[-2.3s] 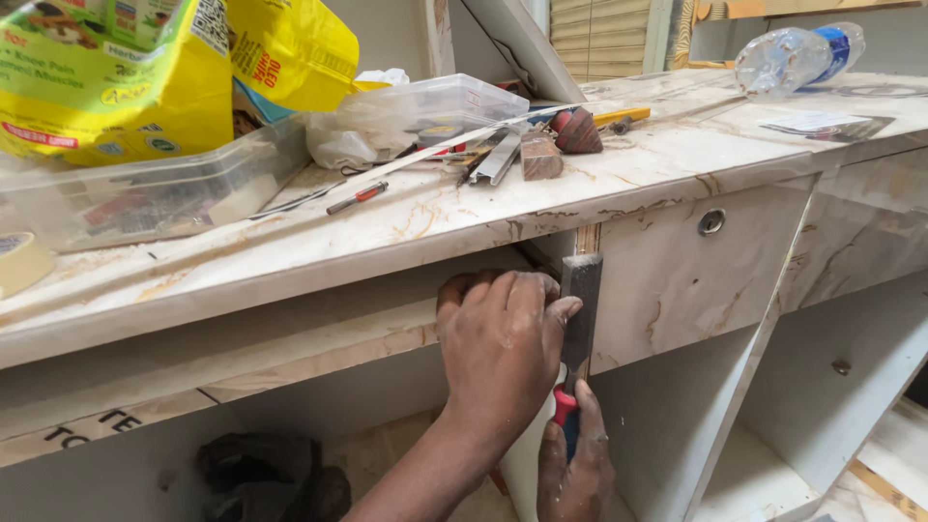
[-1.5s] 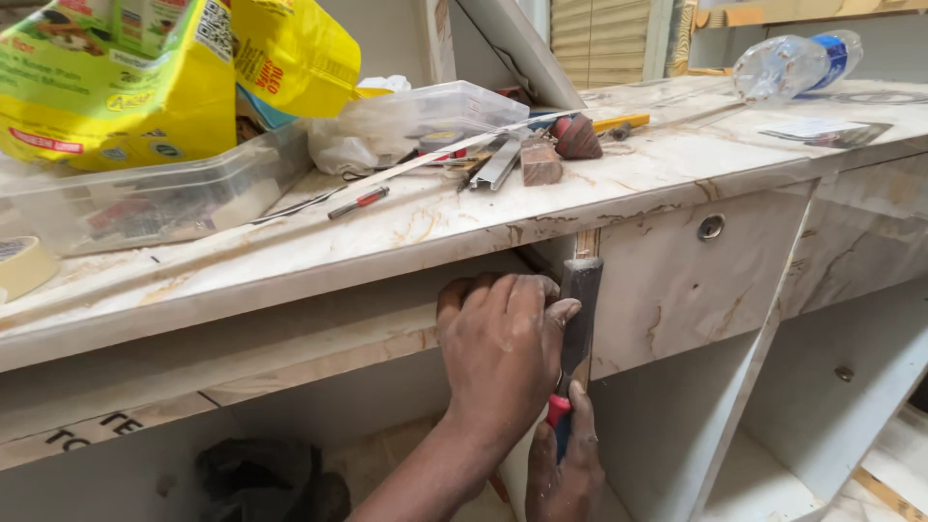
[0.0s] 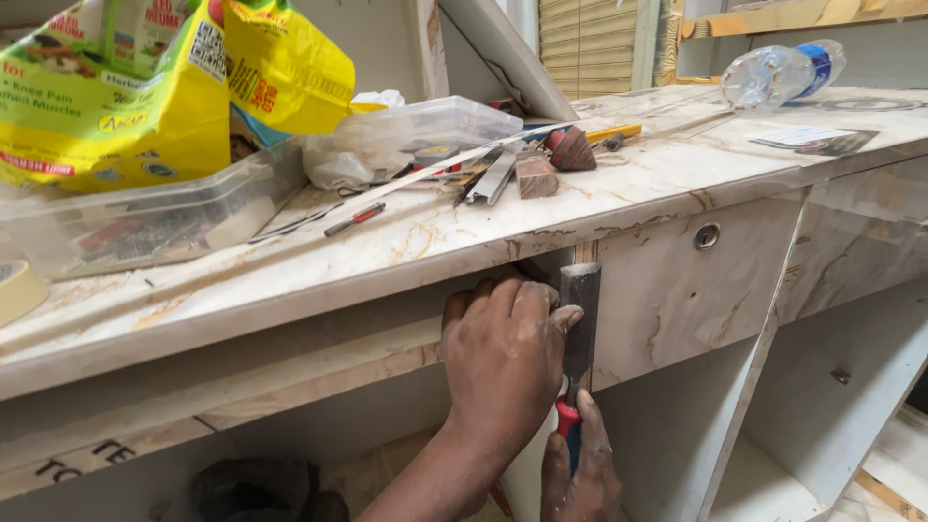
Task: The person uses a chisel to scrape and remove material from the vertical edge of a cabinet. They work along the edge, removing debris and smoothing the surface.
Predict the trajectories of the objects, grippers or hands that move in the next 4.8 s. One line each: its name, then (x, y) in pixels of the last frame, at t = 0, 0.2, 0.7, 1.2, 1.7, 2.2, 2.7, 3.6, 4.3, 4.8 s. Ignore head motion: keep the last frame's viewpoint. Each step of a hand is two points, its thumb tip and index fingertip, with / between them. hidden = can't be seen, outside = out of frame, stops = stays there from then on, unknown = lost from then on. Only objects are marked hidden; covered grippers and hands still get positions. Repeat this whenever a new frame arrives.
wide chisel with red and blue handle: (576, 370) (576, 371) (576, 368) (597, 363) (592, 356) (593, 352) (595, 344) (592, 351) stops
left hand: (570, 314)/(549, 308) (571, 318)/(548, 312) (561, 317)/(546, 306) (585, 303)/(548, 300) (580, 290)/(550, 291) (584, 286)/(553, 286) (588, 281)/(551, 289) (588, 282)/(556, 286) (593, 301)/(553, 294) (593, 290)/(551, 300)
right hand: (557, 434)/(590, 400) (559, 438)/(594, 402) (559, 436)/(590, 402) (594, 422)/(614, 386) (589, 417)/(611, 379) (592, 417)/(611, 379) (591, 410)/(611, 370) (587, 415)/(610, 378) (597, 419)/(613, 383) (589, 416)/(609, 379)

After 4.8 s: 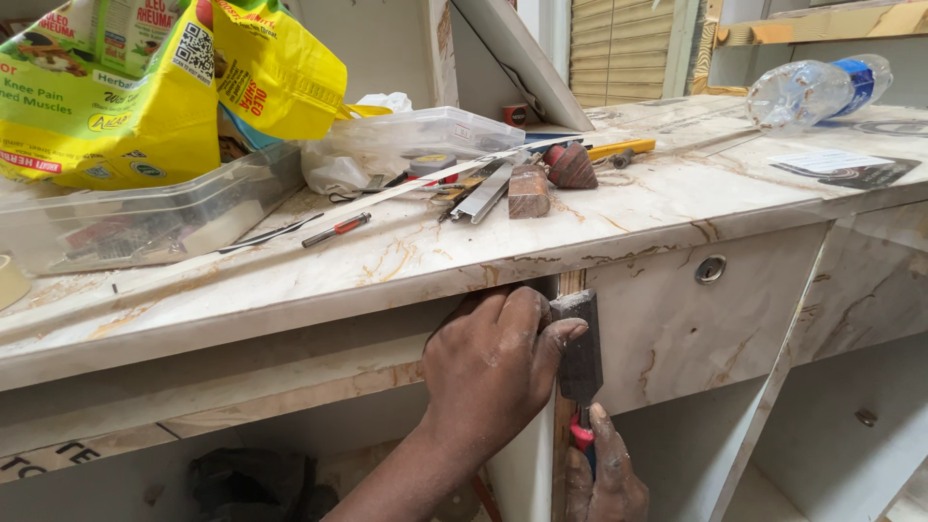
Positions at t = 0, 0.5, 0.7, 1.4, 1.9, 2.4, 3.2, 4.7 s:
wide chisel with red and blue handle: (581, 387) (583, 384) (580, 387) (581, 394) (582, 381) (578, 391) (577, 388) (560, 396)
left hand: (576, 325)/(532, 332) (582, 318)/(538, 326) (571, 329)/(534, 323) (568, 341)/(534, 319) (574, 319)/(534, 327) (560, 343)/(529, 326) (563, 328)/(531, 327) (553, 328)/(522, 329)
right hand: (576, 449)/(600, 412) (576, 447)/(603, 408) (576, 449)/(601, 409) (583, 455)/(608, 417) (581, 444)/(604, 409) (581, 456)/(605, 418) (575, 452)/(602, 414) (549, 455)/(581, 416)

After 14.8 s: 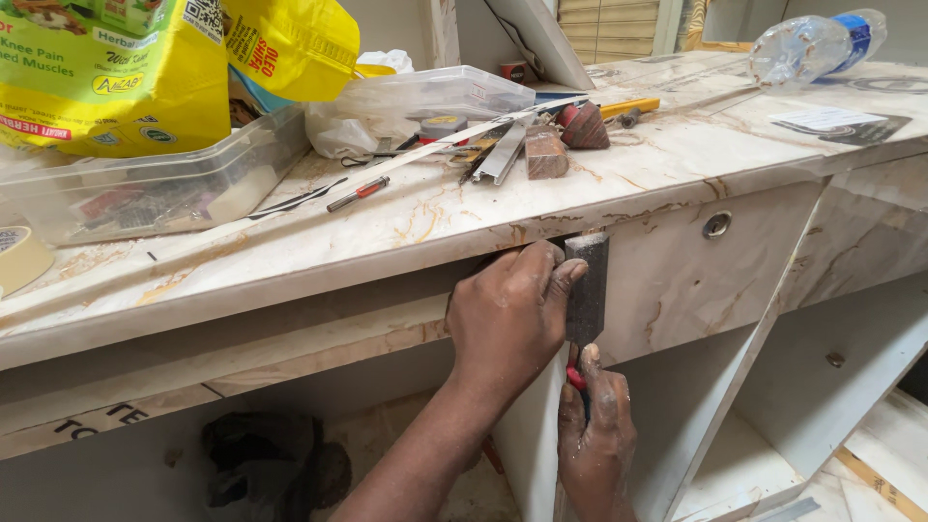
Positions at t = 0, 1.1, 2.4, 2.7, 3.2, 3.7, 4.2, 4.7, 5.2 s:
wide chisel with red and blue handle: (583, 332) (586, 330) (586, 331) (586, 333) (584, 329) (603, 356) (634, 391) (612, 359) (599, 343)
left hand: (581, 267)/(555, 266) (583, 264)/(559, 268) (581, 268)/(560, 269) (580, 268)/(553, 272) (579, 263)/(556, 267) (609, 294)/(565, 283) (619, 226)/(600, 197) (519, 261)/(512, 225) (594, 285)/(539, 289)
right hand: (566, 388)/(594, 349) (568, 385)/(596, 348) (569, 386)/(596, 349) (571, 390)/(595, 351) (564, 383)/(598, 346) (584, 411)/(612, 376) (623, 449)/(646, 411) (610, 423)/(630, 380) (594, 396)/(614, 357)

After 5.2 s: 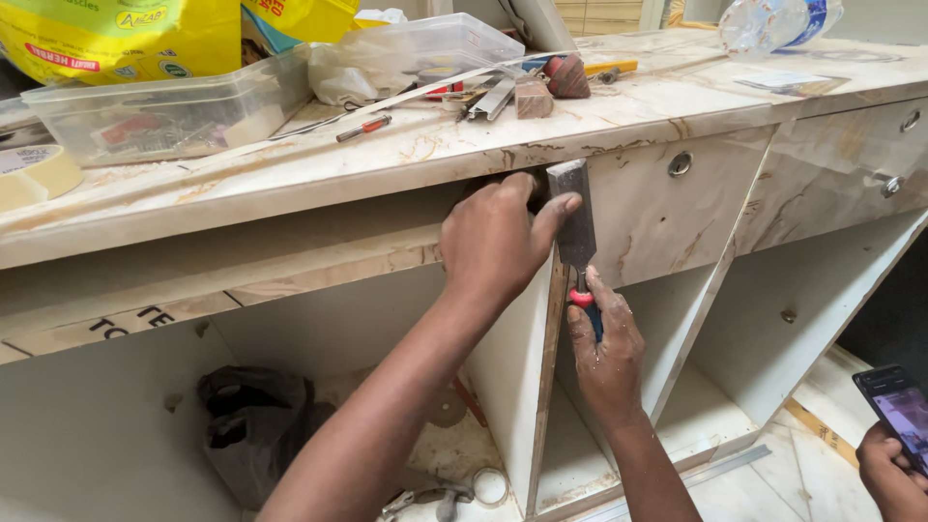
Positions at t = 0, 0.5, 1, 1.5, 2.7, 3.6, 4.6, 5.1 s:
wide chisel with red and blue handle: (577, 257) (570, 254) (578, 255) (571, 253) (568, 254) (567, 254) (567, 251) (601, 283)
left hand: (574, 199)/(526, 209) (556, 194)/(526, 203) (556, 196)/(527, 210) (556, 193)/(532, 201) (554, 196)/(531, 200) (560, 196)/(537, 195) (560, 187)/(538, 188) (570, 215)/(539, 220)
right hand: (572, 309)/(590, 274) (572, 309)/(588, 269) (579, 312)/(596, 270) (572, 308)/(590, 272) (566, 309)/(584, 276) (560, 307)/(583, 275) (558, 304)/(584, 270) (584, 329)/(612, 300)

